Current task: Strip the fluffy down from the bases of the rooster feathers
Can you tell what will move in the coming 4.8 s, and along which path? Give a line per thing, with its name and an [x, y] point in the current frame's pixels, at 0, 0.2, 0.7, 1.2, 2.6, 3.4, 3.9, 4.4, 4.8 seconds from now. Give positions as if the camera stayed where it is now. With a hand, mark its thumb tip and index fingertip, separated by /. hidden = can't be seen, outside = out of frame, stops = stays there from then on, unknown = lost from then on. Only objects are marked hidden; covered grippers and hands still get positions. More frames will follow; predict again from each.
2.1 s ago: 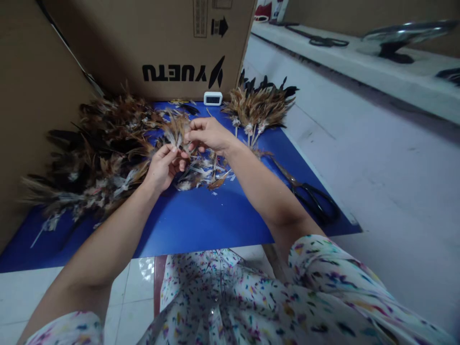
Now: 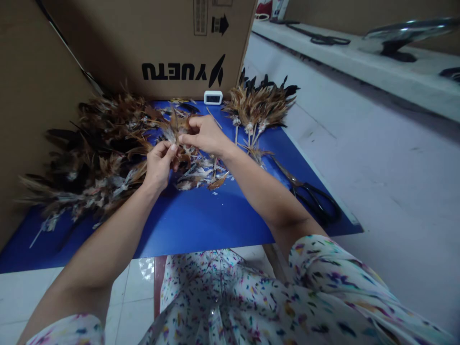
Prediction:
small bunch of brown feathers: [175, 130] [175, 130] [175, 131] [173, 130] [175, 128] [181, 126] [184, 131] [162, 122] [159, 123]
left hand: [179, 144]/[175, 151] [180, 144]/[175, 152] [180, 145]/[176, 153] [179, 143]/[175, 151] [174, 144]/[173, 151] [180, 146]/[176, 152] [184, 147]/[181, 154] [167, 134]/[166, 143] [163, 135]/[162, 141]
right hand: [177, 138]/[189, 138] [177, 139]/[189, 140] [177, 139]/[189, 140] [175, 139]/[184, 140] [168, 146]/[181, 147] [169, 142]/[184, 143] [170, 151]/[181, 147] [191, 161]/[193, 159] [208, 177]/[206, 172]

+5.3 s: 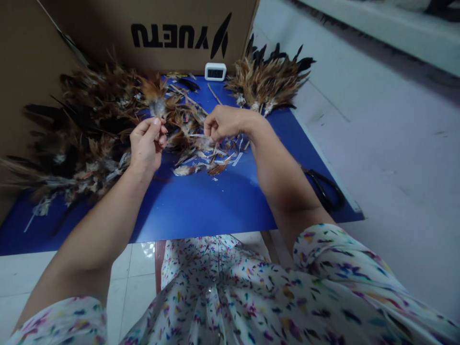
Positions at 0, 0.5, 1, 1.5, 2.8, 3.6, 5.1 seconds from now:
small bunch of brown feathers: [156, 100] [160, 101] [162, 104] [168, 106] [184, 121] [178, 115] [178, 113]
left hand: [161, 114]/[161, 124] [165, 117]/[165, 126] [169, 120]/[166, 128] [173, 124]/[170, 130] [179, 131]/[178, 135] [177, 134]/[178, 137] [181, 130]/[177, 136]
right hand: [209, 145]/[209, 141] [211, 140]/[209, 133] [209, 134]/[210, 128] [211, 127]/[210, 124] [204, 72]/[204, 77] [181, 115]/[179, 114] [210, 77]/[212, 80]

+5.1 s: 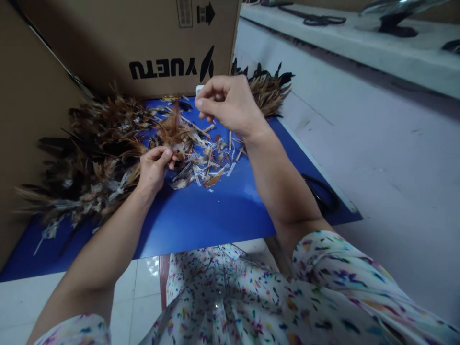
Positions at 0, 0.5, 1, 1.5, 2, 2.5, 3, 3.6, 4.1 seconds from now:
small bunch of brown feathers: [171, 134] [170, 131] [174, 133] [169, 131] [171, 132] [185, 142] [184, 140] [200, 159] [193, 155]
grey-brown downy feather: [180, 182] [180, 182] [180, 182] [180, 182] [182, 172] [198, 160] [207, 152] hidden hidden
left hand: [174, 149]/[172, 154] [176, 146]/[171, 153] [178, 148]/[175, 154] [173, 144]/[170, 151] [176, 146]/[172, 152] [189, 161]/[184, 163] [187, 157]/[181, 161] [197, 165]/[191, 169] [194, 165]/[190, 167]
right hand: [195, 105]/[197, 107] [227, 167]/[219, 169] [229, 166]/[226, 169] [198, 176]/[195, 175] [190, 172]/[193, 175] [208, 160]/[209, 162] [213, 156]/[215, 158] [204, 170]/[208, 171] [197, 171]/[195, 166]

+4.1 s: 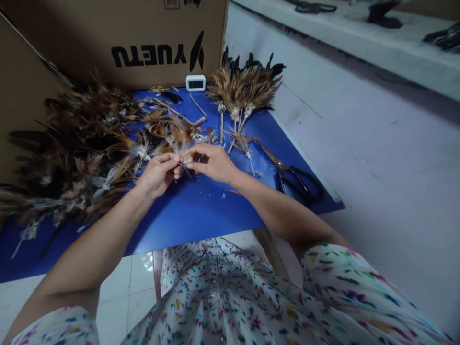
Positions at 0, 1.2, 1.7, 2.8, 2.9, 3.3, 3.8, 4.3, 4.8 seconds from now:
small bunch of brown feathers: [183, 149] [192, 161] [193, 162] [196, 164] [196, 163] [191, 153] [182, 140] [182, 138] [179, 137]
tan feather tuft with white base: [243, 143] [243, 143] [243, 143] [243, 143] [243, 143] [243, 143] [243, 143] [234, 141] [221, 135]
right hand: [187, 165]/[185, 161] [191, 150]/[193, 152] [191, 157]/[189, 158] [190, 159]/[188, 160] [189, 158]/[189, 159] [224, 107]/[213, 127] [250, 145]/[251, 144] [243, 147]/[242, 149] [224, 149]/[227, 142]

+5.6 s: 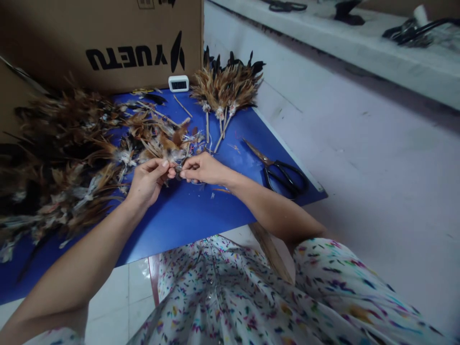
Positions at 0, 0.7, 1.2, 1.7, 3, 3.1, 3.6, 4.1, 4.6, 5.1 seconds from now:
small bunch of brown feathers: [171, 150] [157, 138] [145, 133] [148, 135] [180, 153] [186, 154] [182, 152] [181, 152] [174, 149] [187, 168]
tan feather tuft with white base: [181, 158] [194, 132] [191, 138] [191, 138] hidden hidden hidden hidden hidden hidden
left hand: [173, 164]/[169, 166] [164, 154]/[158, 159] [154, 149]/[149, 155] [157, 151]/[152, 157] [176, 166]/[174, 170] [178, 168]/[176, 171] [177, 167]/[176, 169] [174, 165]/[173, 169] [169, 163]/[168, 170] [182, 176]/[183, 180]
right hand: [179, 175]/[183, 177] [205, 145]/[204, 148] [218, 137]/[214, 137] [213, 133]/[212, 137] [183, 155]/[188, 158] [183, 158]/[186, 160] [181, 165]/[179, 165] [178, 165]/[177, 166] [180, 171]/[180, 175] [180, 161]/[181, 165]

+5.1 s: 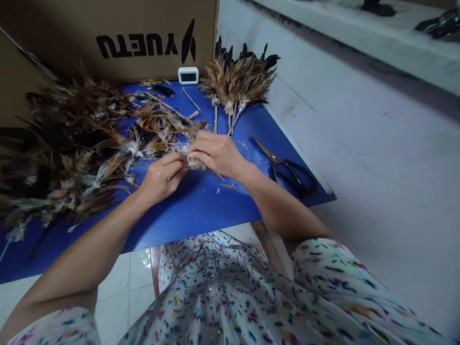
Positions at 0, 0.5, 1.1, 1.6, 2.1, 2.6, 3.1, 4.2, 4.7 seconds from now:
small bunch of brown feathers: [194, 161] [192, 144] [201, 166] [191, 144] [188, 154] [202, 168] [193, 144] [190, 147] [181, 148]
left hand: [189, 169]/[189, 173] [178, 156]/[179, 160] [188, 168]/[188, 172] [177, 156]/[178, 159] [180, 161]/[183, 164] [191, 169]/[185, 175] [181, 157]/[181, 161] [183, 158]/[178, 159] [185, 163]/[180, 163]
right hand: [188, 153]/[188, 158] [182, 164]/[186, 166] [189, 156]/[191, 158] [182, 164]/[183, 167] [187, 160]/[185, 164] [190, 163]/[192, 165] [178, 155]/[183, 151] [181, 160]/[187, 161] [178, 162]/[191, 166]

